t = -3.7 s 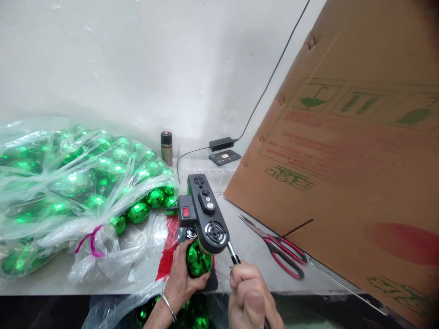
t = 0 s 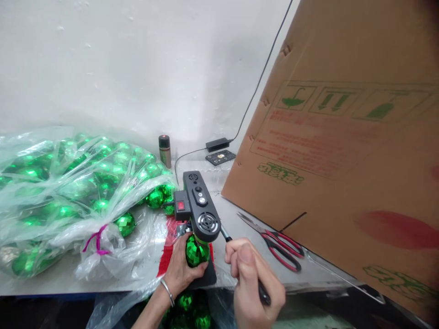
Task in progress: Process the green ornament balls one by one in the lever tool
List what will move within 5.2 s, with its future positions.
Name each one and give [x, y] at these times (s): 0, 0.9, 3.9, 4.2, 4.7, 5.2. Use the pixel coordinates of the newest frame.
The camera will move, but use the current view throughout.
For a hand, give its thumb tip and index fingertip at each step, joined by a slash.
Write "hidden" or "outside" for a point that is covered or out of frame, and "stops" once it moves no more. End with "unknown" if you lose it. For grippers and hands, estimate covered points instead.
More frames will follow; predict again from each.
green faceted ornament ball: [169, 205] [169, 205] [167, 229] [166, 248] [181, 244] [195, 255]
left hand: [202, 264]/[192, 236] [202, 270]/[194, 239] [171, 231]/[162, 217] [164, 254]/[157, 236] [180, 244]/[171, 234] [198, 267]/[183, 242]
right hand: [242, 247]/[231, 282] [244, 261]/[229, 293] [241, 253]/[231, 288] [242, 251]/[232, 287] [241, 242]/[234, 282] [241, 246]/[230, 281]

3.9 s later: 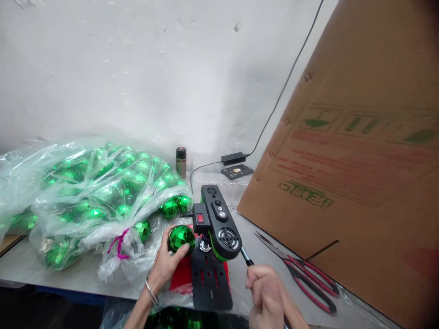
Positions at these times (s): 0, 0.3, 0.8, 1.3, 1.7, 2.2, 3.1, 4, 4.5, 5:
green faceted ornament ball: [181, 240] [180, 260] [199, 258] [212, 271] [213, 270] [213, 270] [211, 271] [212, 272] [210, 315] hidden
metal tool lever with black grip: [259, 279] [261, 282] [265, 279] [265, 281] [265, 283] [260, 287] [258, 295] [245, 295] [259, 281] [258, 283]
left hand: [185, 242]/[176, 227] [178, 266]/[170, 246] [193, 258]/[183, 246] [211, 287]/[195, 256] [214, 286]/[199, 254] [215, 290]/[200, 256] [216, 288]/[202, 254] [216, 286]/[202, 253] [203, 302]/[192, 266] [181, 214]/[172, 202]
right hand: [265, 275]/[254, 313] [266, 272]/[255, 312] [266, 263]/[258, 306] [265, 268]/[253, 304] [266, 271]/[256, 308] [268, 286]/[250, 320] [262, 295]/[246, 319] [251, 303]/[235, 316] [260, 274]/[249, 309] [261, 281]/[248, 314]

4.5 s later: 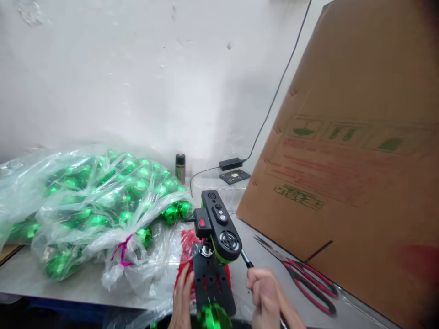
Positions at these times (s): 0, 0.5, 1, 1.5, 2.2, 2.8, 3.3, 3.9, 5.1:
green faceted ornament ball: [171, 214] [174, 213] [192, 269] [212, 276] [213, 278] [214, 276] [214, 279] [214, 279] [211, 310]
metal tool lever with black grip: [259, 281] [258, 282] [264, 278] [263, 281] [260, 291] [259, 290] [259, 289] [259, 288] [260, 277]
left hand: [205, 309]/[193, 272] [181, 219]/[173, 207] [194, 265]/[187, 255] [214, 289]/[204, 258] [219, 293]/[208, 259] [220, 293]/[209, 260] [217, 292]/[207, 261] [217, 292]/[206, 261] [209, 318]/[201, 285]
right hand: [260, 273]/[251, 308] [261, 280]/[250, 313] [260, 262]/[255, 298] [260, 268]/[253, 299] [259, 289]/[248, 314] [262, 292]/[249, 319] unknown

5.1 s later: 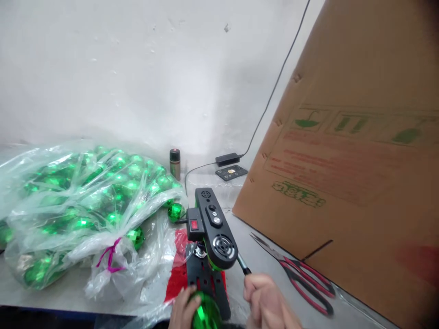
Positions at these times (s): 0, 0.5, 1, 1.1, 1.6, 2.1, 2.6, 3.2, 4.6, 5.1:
green faceted ornament ball: [176, 212] [181, 234] [187, 264] [189, 271] [204, 279] [209, 280] [208, 279] [207, 280] [204, 316] hidden
metal tool lever with black grip: [257, 288] [258, 288] [259, 289] [260, 291] [259, 293] [257, 293] [255, 297] [253, 298] [256, 291] [257, 293]

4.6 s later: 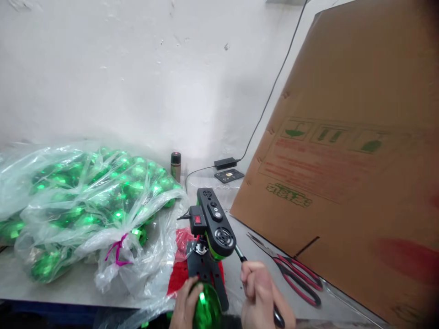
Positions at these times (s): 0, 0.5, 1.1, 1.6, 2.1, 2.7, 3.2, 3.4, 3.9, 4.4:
green faceted ornament ball: hidden [149, 210] [170, 239] [201, 275] [197, 271] [188, 265] [202, 273] [204, 275] [205, 277] [206, 278]
left hand: [207, 316]/[201, 287] [150, 215]/[153, 202] [167, 230]/[166, 226] [206, 286]/[191, 260] [204, 281]/[193, 253] [190, 260]/[185, 250] [206, 281]/[194, 255] [210, 282]/[197, 257] [211, 286]/[198, 258] [212, 286]/[198, 258]

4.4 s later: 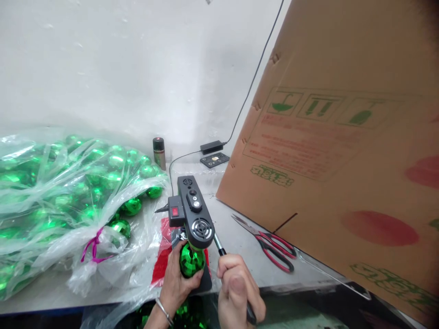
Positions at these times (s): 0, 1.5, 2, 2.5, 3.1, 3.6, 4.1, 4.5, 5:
green faceted ornament ball: [132, 206] [132, 206] [132, 206] [135, 208] [146, 219] [179, 256] [189, 257] [191, 260] [193, 262]

